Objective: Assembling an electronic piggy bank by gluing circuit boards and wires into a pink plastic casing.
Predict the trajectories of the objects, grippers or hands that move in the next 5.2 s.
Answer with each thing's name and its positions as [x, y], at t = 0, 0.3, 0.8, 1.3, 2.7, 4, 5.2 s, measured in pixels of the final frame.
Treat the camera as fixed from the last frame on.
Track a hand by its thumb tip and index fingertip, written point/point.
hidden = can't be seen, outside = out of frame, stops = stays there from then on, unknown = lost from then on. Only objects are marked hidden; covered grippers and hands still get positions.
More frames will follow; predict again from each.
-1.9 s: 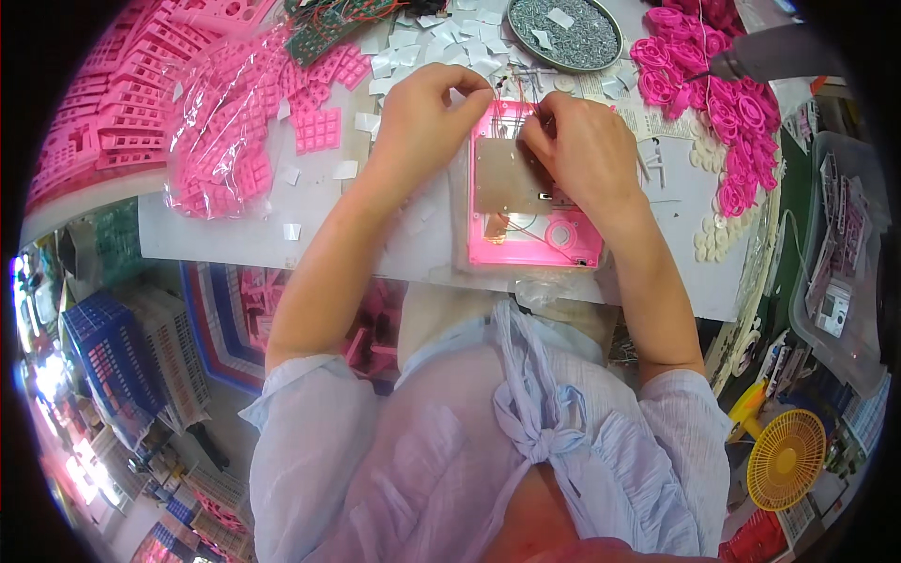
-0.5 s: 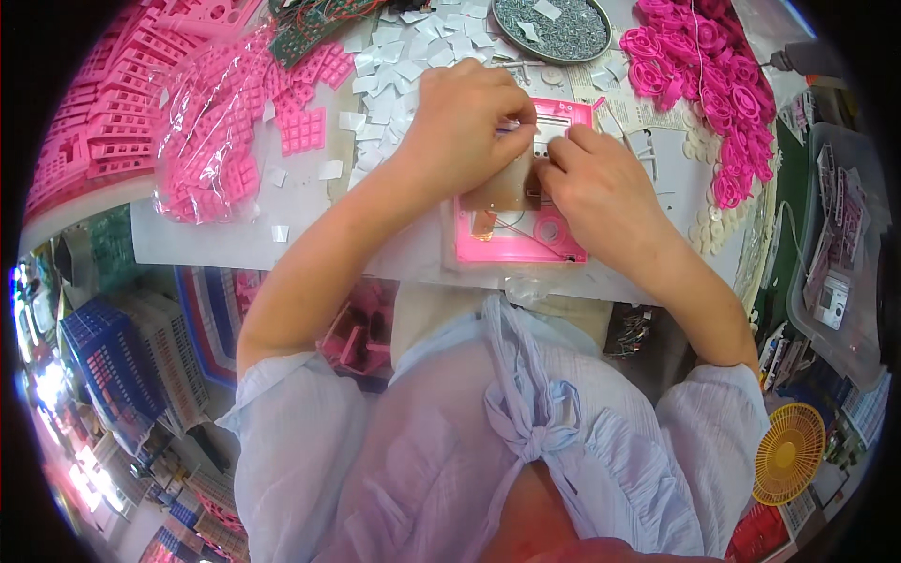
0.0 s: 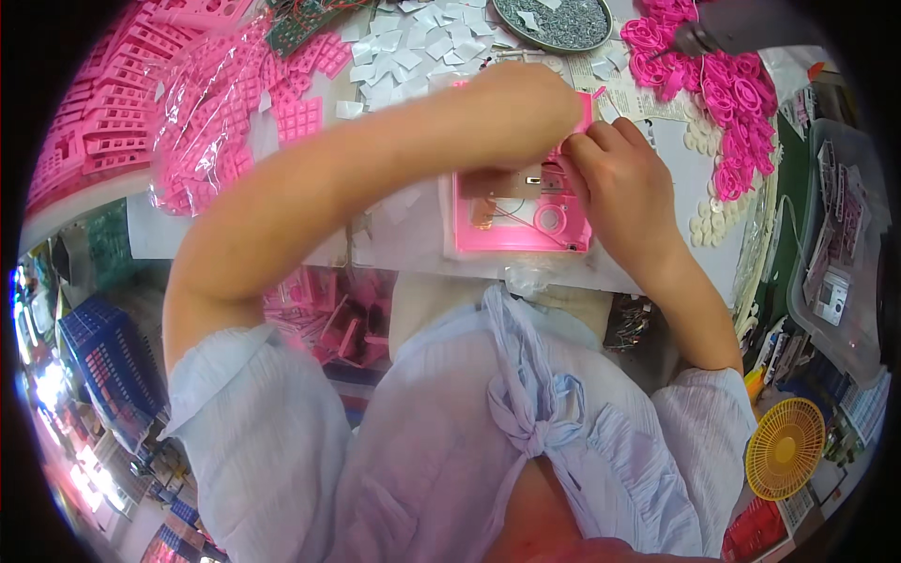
left hand: [524, 142]/[525, 129] [526, 131]/[517, 114] [526, 127]/[520, 116] [519, 118]/[517, 112] [501, 74]/[489, 61] [506, 157]/[517, 143] [484, 110]/[485, 104]
right hand: [584, 165]/[577, 153] [555, 146]/[558, 135] [555, 143]/[555, 131] [571, 170]/[552, 154] [555, 107]/[553, 93] outside outside

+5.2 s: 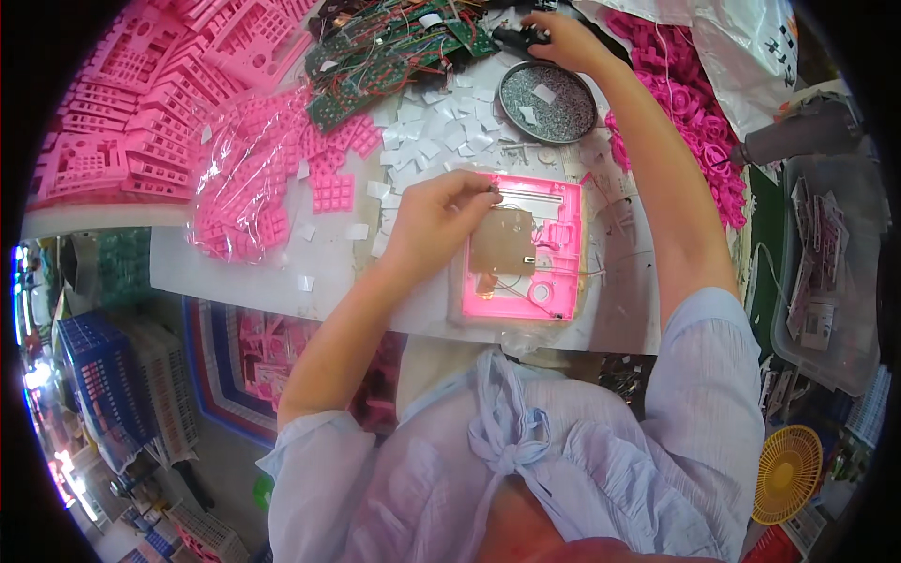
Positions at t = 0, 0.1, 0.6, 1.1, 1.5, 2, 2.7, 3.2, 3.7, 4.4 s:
black plastic motor module: [518, 38] [538, 26] [523, 240] [516, 247] [498, 250] [494, 258] [535, 236] [535, 236] [535, 236] [511, 244]
gray electric screwdriver: [802, 134] [802, 134] [802, 134] [802, 134] [802, 134] [802, 134] [611, 83] [721, 245] [722, 260] [690, 247]
left hand: [487, 199]/[488, 193] [481, 203]/[482, 197] [496, 225]/[497, 212] [495, 238]/[493, 230] [499, 231]/[494, 222] [504, 224]/[499, 212] [562, 99]/[545, 101] [518, 249]/[521, 234] [518, 254]/[518, 237] [502, 269]/[496, 234]
right hand: [538, 44]/[525, 21] [543, 44]/[537, 13] [534, 249]/[535, 204] [524, 264]/[522, 227] [531, 263]/[525, 235] [533, 270]/[528, 244] [642, 28]/outside [675, 282]/[656, 189] [643, 305]/[640, 214] [562, 249]/[565, 190]

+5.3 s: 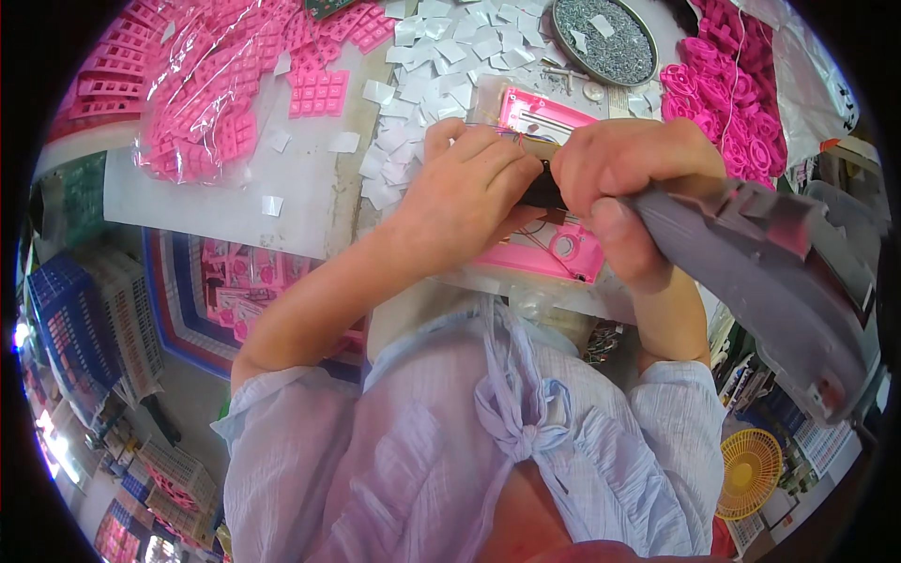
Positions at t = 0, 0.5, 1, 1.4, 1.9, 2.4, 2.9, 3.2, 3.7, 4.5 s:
black plastic motor module: [542, 189] [580, 143] [576, 127] [571, 126] [578, 125] [578, 125] [578, 125] [578, 125] [596, 135] hidden
gray electric screwdriver: [746, 267] [804, 73] [804, 73] [804, 73] [798, 160] [795, 115] [827, 261] [830, 241] [780, 125] hidden
left hand: [526, 218]/[534, 175] [534, 186]/[518, 119] [532, 181]/[542, 123] [576, 60]/[562, 54] [617, 31]/[609, 28] [608, 39]/[597, 29] [587, 191]/[600, 182] [591, 176]/[605, 155] [573, 148]/[582, 127] [266, 309]/[263, 263]
right hand: [583, 211]/[595, 147] [595, 162]/[591, 125] [594, 153]/[596, 114] [584, 154]/[588, 120] [815, 194]/[807, 66] [768, 85]/[747, 29] [820, 271]/[822, 184] [805, 240]/[809, 161] [657, 81]/[668, 83] [684, 159]/[689, 137]

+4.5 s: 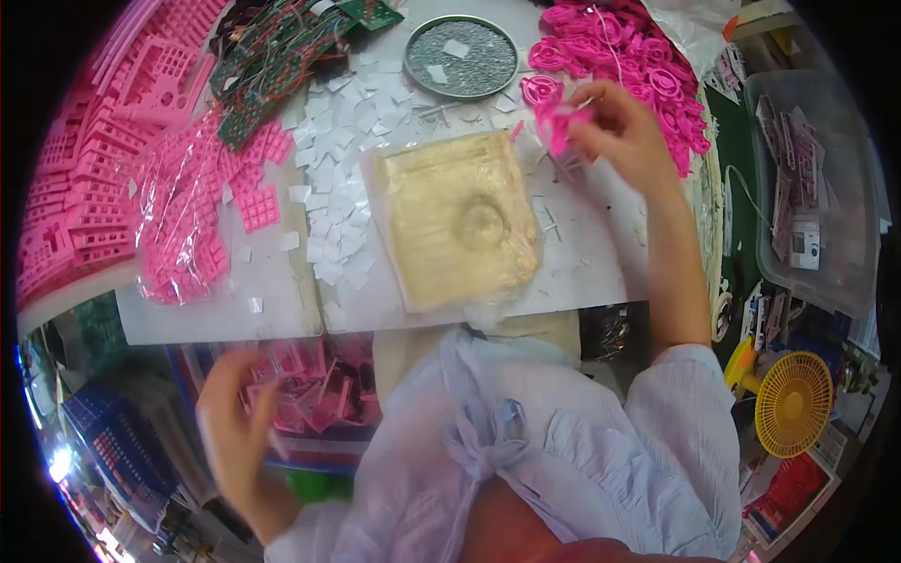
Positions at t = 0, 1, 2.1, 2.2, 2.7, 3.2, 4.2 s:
magenta plastic knob: [559, 124] [499, 218] [480, 221] [494, 224] [487, 223] stops
pink casing panel: hidden hidden hidden hidden [481, 224] [404, 208] [422, 130]
printed cartoon faceplate card: hidden hidden hidden hidden hidden [750, 172] [391, 203]
left hand: [267, 392]/[253, 357] [443, 327]/[459, 272] unknown
right hand: [572, 127]/[569, 104] [499, 209]/[498, 197] [504, 229]/[498, 194] [489, 251]/[489, 154] [622, 202]/[599, 154] [729, 177]/[746, 156] [465, 217]/[464, 134]

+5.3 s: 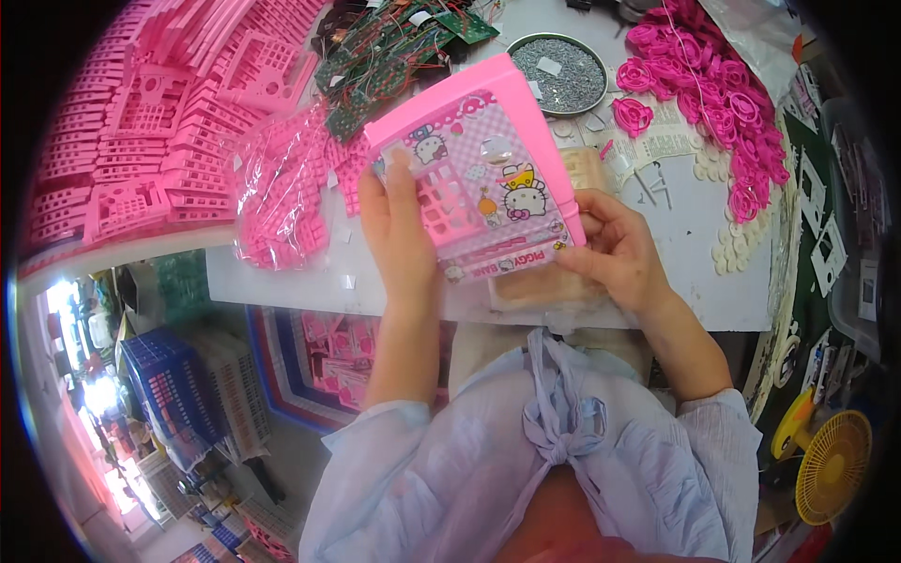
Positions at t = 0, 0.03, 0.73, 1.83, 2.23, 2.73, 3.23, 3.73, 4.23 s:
pink casing panel: [476, 166] [476, 166] [493, 174] [519, 172] [557, 222] [547, 224] [551, 219] [556, 215] [541, 215]
printed cartoon faceplate card: [481, 190] [481, 189] [488, 198] [526, 186] hidden hidden hidden hidden hidden
small white plastic disc: hidden hidden hidden hidden hidden hidden hidden [701, 151] [580, 265]
left hand: [395, 163]/[406, 154] [394, 163]/[405, 155] [390, 171]/[411, 159] [423, 146]/[439, 131] [485, 268]/[510, 253] [514, 278]/[527, 250] [530, 283]/[546, 254] [542, 260]/[553, 236] [584, 293]/[563, 287]
right hand: [558, 262]/[548, 196] [557, 266]/[549, 198] [571, 287]/[559, 210] [607, 255]/[594, 203] [619, 201]/[599, 170] [599, 247]/[587, 201] [711, 159]/[709, 151] [695, 150]/[694, 140] [595, 276]/[588, 245]

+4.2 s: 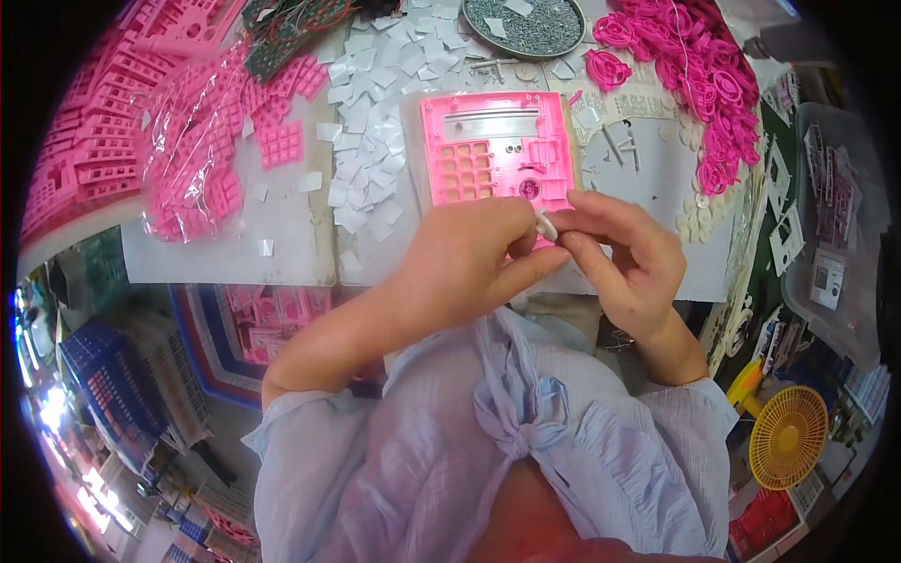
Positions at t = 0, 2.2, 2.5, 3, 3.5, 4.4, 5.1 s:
gray electric screwdriver: [795, 44] [779, 161] [763, 189] [715, 177] [660, 143] [751, 76] hidden
small white plastic disc: [546, 227] hidden hidden hidden hidden [530, 190] hidden
pink keypad button sheet: hidden hidden hidden hidden hidden [269, 85] [499, 213]
left hand: [549, 259]/[523, 252] [537, 195]/[544, 189] [531, 207]/[532, 198] [525, 229]/[527, 205] [519, 226]/[523, 212] [276, 67]/[271, 63] [406, 240]/[422, 217]
right hand: [564, 240]/[560, 204] [736, 185]/[712, 104] [706, 205]/[696, 140] [596, 168]/[607, 137] [564, 179]/[570, 143] [705, 58]/[724, 30] [507, 199]/[504, 174]

